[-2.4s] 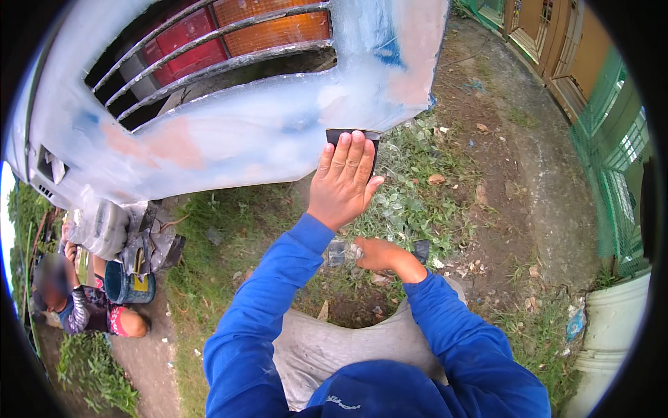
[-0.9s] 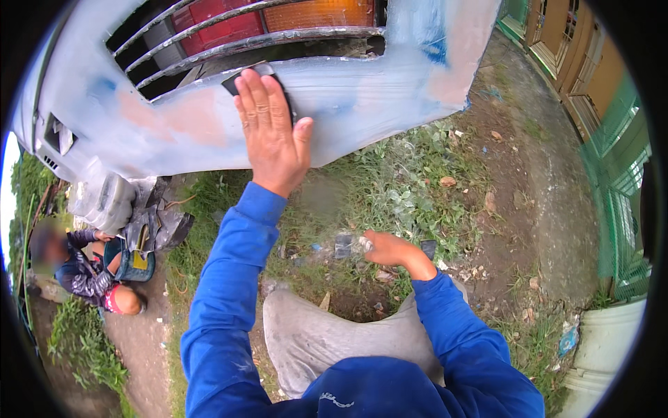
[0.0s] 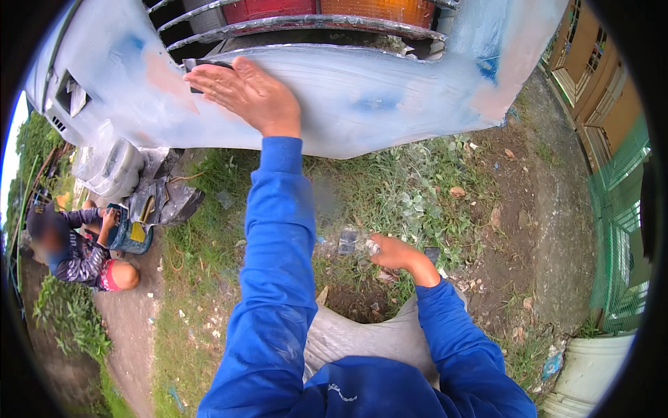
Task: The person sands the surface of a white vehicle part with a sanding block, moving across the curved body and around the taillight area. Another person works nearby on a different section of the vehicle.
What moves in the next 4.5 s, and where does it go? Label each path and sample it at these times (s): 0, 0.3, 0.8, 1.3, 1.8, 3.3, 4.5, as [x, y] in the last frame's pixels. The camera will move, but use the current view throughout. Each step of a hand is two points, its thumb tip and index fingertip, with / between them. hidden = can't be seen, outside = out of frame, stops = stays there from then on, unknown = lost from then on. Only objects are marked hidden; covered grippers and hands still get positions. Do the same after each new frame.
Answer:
black sandpaper block: [207, 73] [394, 103] outside hidden [528, 9] [216, 174] [93, 144]
crumpled gray rag: [369, 247] [371, 242] [372, 238] [369, 238] [372, 242] [297, 241] [238, 270]
left hand: [252, 64]/[200, 68] [439, 153]/[420, 101] unknown
right hand: [373, 258]/[372, 236] [377, 252]/[376, 235] [375, 250]/[375, 232] [375, 247]/[373, 221] [377, 251]/[375, 233] [227, 179]/[213, 157] [91, 137]/[90, 141]

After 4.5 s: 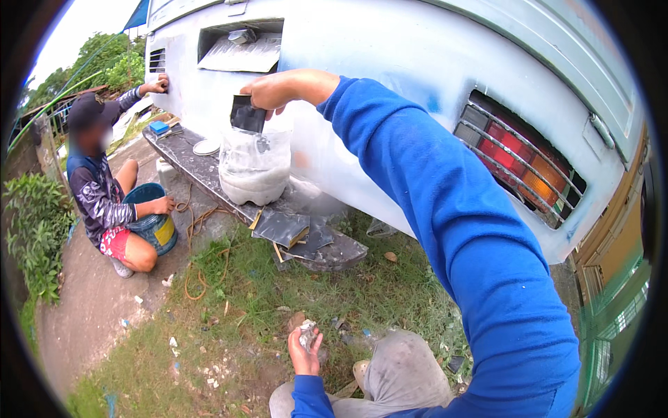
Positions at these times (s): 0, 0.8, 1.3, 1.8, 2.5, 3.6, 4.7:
black sandpaper block: [247, 114] [388, 36] [408, 40] [555, 105] [570, 132] [578, 151] [590, 133]
crumpled gray rag: [308, 334] [343, 328] [339, 330] [321, 340] [323, 347] [329, 347] [337, 330]
left hand: [297, 330]/[301, 328] [336, 322]/[338, 321] [333, 323]/[335, 323] [316, 330]/[318, 329] [321, 335]/[321, 335] [329, 336]/[329, 335] [329, 323]/[337, 320]
right hand: [257, 106]/[242, 107] [398, 52]/[390, 12] [417, 58]/[415, 20] [540, 122]/[562, 98] [559, 147]/[580, 126] [567, 176]/[580, 146] [580, 162]/[586, 125]

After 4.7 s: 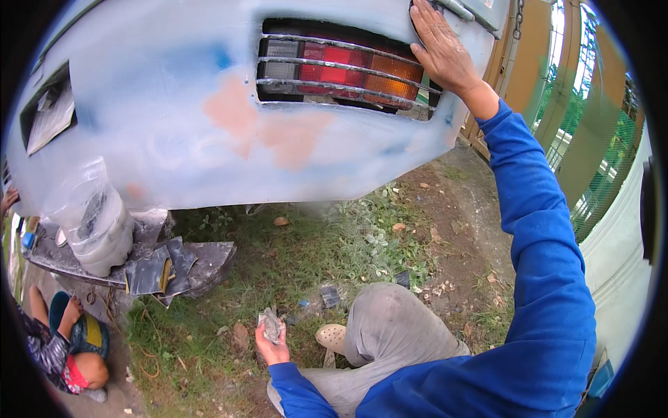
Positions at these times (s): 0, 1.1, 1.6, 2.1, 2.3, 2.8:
black sandpaper block: [424, 13] [244, 156] [244, 142] [199, 97] [259, 189] [276, 188]
crumpled gray rag: [271, 325] [273, 331] [277, 329] [271, 340] [265, 342] [270, 334]
left hand: [260, 325]/[264, 317] [260, 328]/[266, 323] [265, 323]/[268, 323] [257, 332]/[261, 332] [251, 337]/[255, 335] [259, 329]/[262, 327]
right hand: [420, 45]/[416, 6] [267, 190]/[234, 171] [266, 176]/[235, 154] [218, 147]/[194, 108] [282, 224]/[248, 196] [301, 224]/[264, 200]

